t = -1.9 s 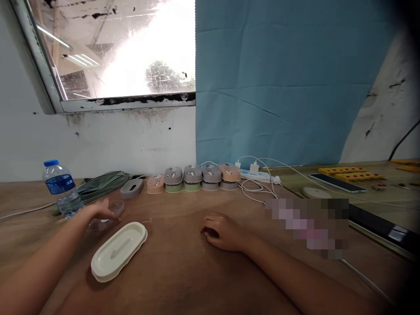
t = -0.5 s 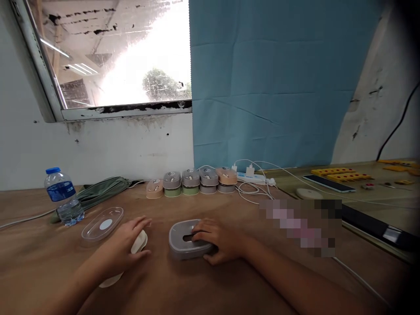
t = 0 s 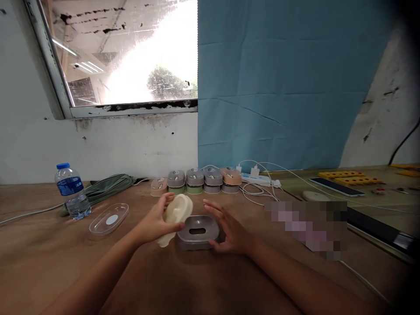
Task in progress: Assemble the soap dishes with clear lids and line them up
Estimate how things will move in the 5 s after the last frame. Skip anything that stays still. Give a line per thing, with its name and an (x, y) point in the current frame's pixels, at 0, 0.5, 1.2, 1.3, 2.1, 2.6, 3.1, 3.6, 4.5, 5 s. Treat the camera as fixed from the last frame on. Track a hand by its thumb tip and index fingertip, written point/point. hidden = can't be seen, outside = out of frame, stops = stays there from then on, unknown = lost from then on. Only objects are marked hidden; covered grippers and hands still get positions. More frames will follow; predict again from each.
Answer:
gray slotted soap dish shell: (198, 233) (203, 237) (219, 225) (224, 217) (190, 235) (194, 229) (195, 230) stops
cream soap dish base: (176, 217) (196, 218) (185, 223) (183, 226) (188, 236) (193, 228) stops
clear lid with round sticker: (110, 219) (110, 219) (110, 219) (110, 219) (110, 219) (110, 219) (153, 196) (183, 219) (180, 217) (187, 215)
left hand: (182, 225)/(177, 196) (197, 238)/(197, 201) (188, 237)/(185, 207) (186, 242)/(183, 208) (182, 242)/(188, 223) (150, 206)/(151, 202) (145, 189)/(149, 192) (174, 203)/(178, 206) (161, 217)/(174, 192) (173, 206)/(176, 208)
right hand: (211, 242)/(204, 208) (210, 247)/(204, 203) (232, 229)/(220, 209) (238, 214)/(227, 201) (206, 254)/(202, 235) (209, 246)/(205, 228) (209, 250)/(200, 220) (205, 238)/(194, 217) (208, 225)/(199, 213) (207, 225)/(200, 216)

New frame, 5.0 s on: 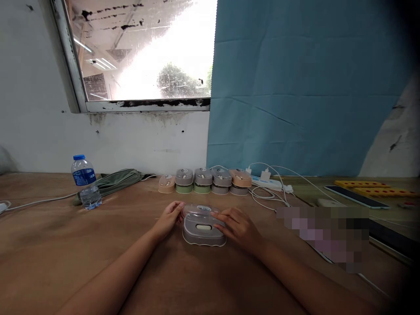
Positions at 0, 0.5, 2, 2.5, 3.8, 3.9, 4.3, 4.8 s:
gray slotted soap dish shell: (204, 231) (204, 233) (201, 223) (164, 173) (167, 179) stops
cream soap dish base: (203, 228) (204, 228) (200, 220) hidden hidden hidden hidden hidden
clear lid with round sticker: (200, 214) (204, 220) (202, 213) (164, 169) (167, 173) stops
left hand: (184, 203)/(186, 205) (192, 224)/(190, 210) (190, 238)/(191, 207) (169, 179)/(155, 169) (192, 233)/(188, 241) (191, 236)/(188, 243) stops
right hand: (217, 224)/(210, 215) (222, 237)/(213, 228) (229, 211)/(227, 217) (215, 227)/(218, 234) (220, 232)/(227, 241) (221, 234)/(229, 241) (224, 234)/(231, 239) (224, 231)/(232, 236)

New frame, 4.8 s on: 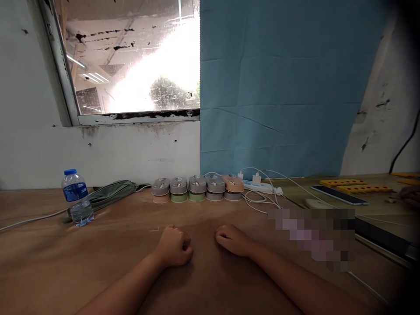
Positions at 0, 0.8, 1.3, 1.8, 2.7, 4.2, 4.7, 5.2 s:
gray slotted soap dish shell: (160, 189) (160, 189) (160, 189) (164, 185) (187, 225) (193, 228) stops
clear lid with round sticker: (160, 183) (160, 183) (160, 183) (165, 181) (186, 217) (192, 223) stops
left hand: (186, 249)/(183, 253) (186, 248)/(184, 255) (185, 245)/(182, 252) (170, 188)/(157, 176) (185, 241)/(182, 213) (203, 249)/(204, 246) (202, 249)/(203, 248) (200, 250)/(194, 249)
right hand: (219, 239)/(227, 244) (220, 238)/(228, 245) (219, 239)/(227, 244) (221, 243)/(230, 243) (223, 242)/(230, 243) (208, 260)/(197, 255) (206, 268)/(200, 257) (209, 276)/(196, 257)

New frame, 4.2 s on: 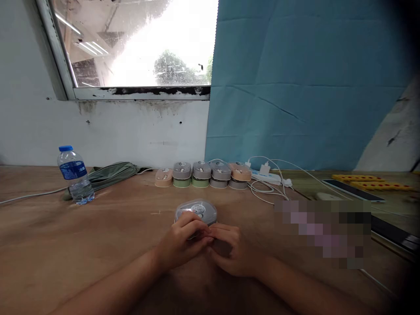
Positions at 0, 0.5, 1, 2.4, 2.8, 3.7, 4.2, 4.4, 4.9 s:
gray slotted soap dish shell: (196, 215) (196, 215) (196, 215) (197, 221) (196, 228) (190, 230) (197, 215) (199, 215) (196, 206)
cream soap dish base: hidden hidden hidden (196, 219) (196, 225) (191, 228) (199, 211) (199, 210) (199, 230)
clear lid with round sticker: (196, 210) (196, 210) (196, 210) (197, 213) (192, 213) (176, 204) (181, 198) stops
left hand: (209, 237)/(209, 235) (207, 237)/(208, 236) (205, 238)/(199, 237) (188, 225)/(194, 213) (187, 213)/(189, 207) (167, 199)/(167, 193) (183, 231)/(192, 214) (184, 231)/(194, 219) (181, 212)/(185, 208)
right hand: (212, 249)/(201, 243) (211, 257)/(204, 245) (213, 265)/(201, 245) (213, 248)/(201, 236) (213, 232)/(211, 199) (204, 246)/(198, 232) (208, 228)/(206, 217) (211, 226)/(210, 211) (213, 225)/(219, 195)

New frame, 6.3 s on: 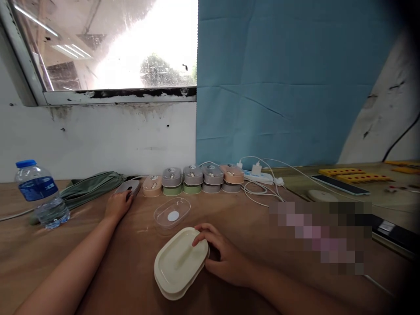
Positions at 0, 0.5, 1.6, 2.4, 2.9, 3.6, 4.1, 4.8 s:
cream soap dish base: (181, 262) (183, 265) (184, 264) (173, 312) (189, 225) (191, 249) (149, 200) (151, 188)
clear lid with round sticker: (173, 213) (169, 217) (109, 216) (105, 216) stops
pink slotted soap dish shell: (152, 188) (152, 188) (152, 188) (151, 218) (162, 221) (192, 228) stops
clear lid with round sticker: (152, 182) (152, 182) (152, 182) (151, 207) (164, 209) (188, 212) stops
left hand: (133, 196)/(131, 192) (162, 231)/(165, 234) (117, 217)/(115, 211) (143, 228)/(149, 219) (148, 210)/(160, 198) (178, 285)/(196, 266) (155, 223)/(151, 224) (154, 196)/(153, 199)
right hand: (209, 262)/(194, 248) (209, 264)/(194, 250) (210, 264)/(195, 250) (212, 298)/(205, 299) (216, 239)/(213, 235) (212, 249)/(208, 245) (218, 241)/(203, 227) (214, 248)/(199, 242)

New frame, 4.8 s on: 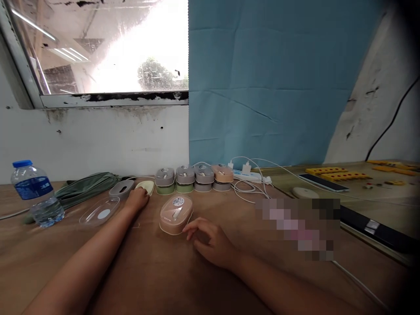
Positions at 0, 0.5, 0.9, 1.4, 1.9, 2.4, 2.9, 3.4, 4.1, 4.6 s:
pink slotted soap dish shell: (176, 217) (176, 217) (173, 232) (167, 247) (164, 247) (165, 248) (164, 249) (165, 246) (164, 230) (157, 222)
clear lid with round sticker: (177, 207) (177, 207) (174, 217) (153, 216) (150, 217) (100, 208) (98, 210) (87, 211) stops
left hand: (148, 195)/(147, 198) (150, 191)/(150, 187) (171, 241)/(177, 223) (139, 220)/(151, 218) (157, 228)/(162, 230) (103, 208)/(105, 208) (105, 218)/(107, 217) (126, 208)/(127, 200) (164, 243)/(171, 226) (156, 223)/(163, 213)
right hand: (199, 239)/(184, 233) (199, 241)/(184, 234) (199, 237)/(188, 228) (196, 253)/(179, 249) (198, 251)/(180, 250) (197, 251)/(180, 250) (198, 250)/(180, 250) (197, 250)/(178, 242) (195, 237)/(183, 213) (198, 232)/(190, 230)

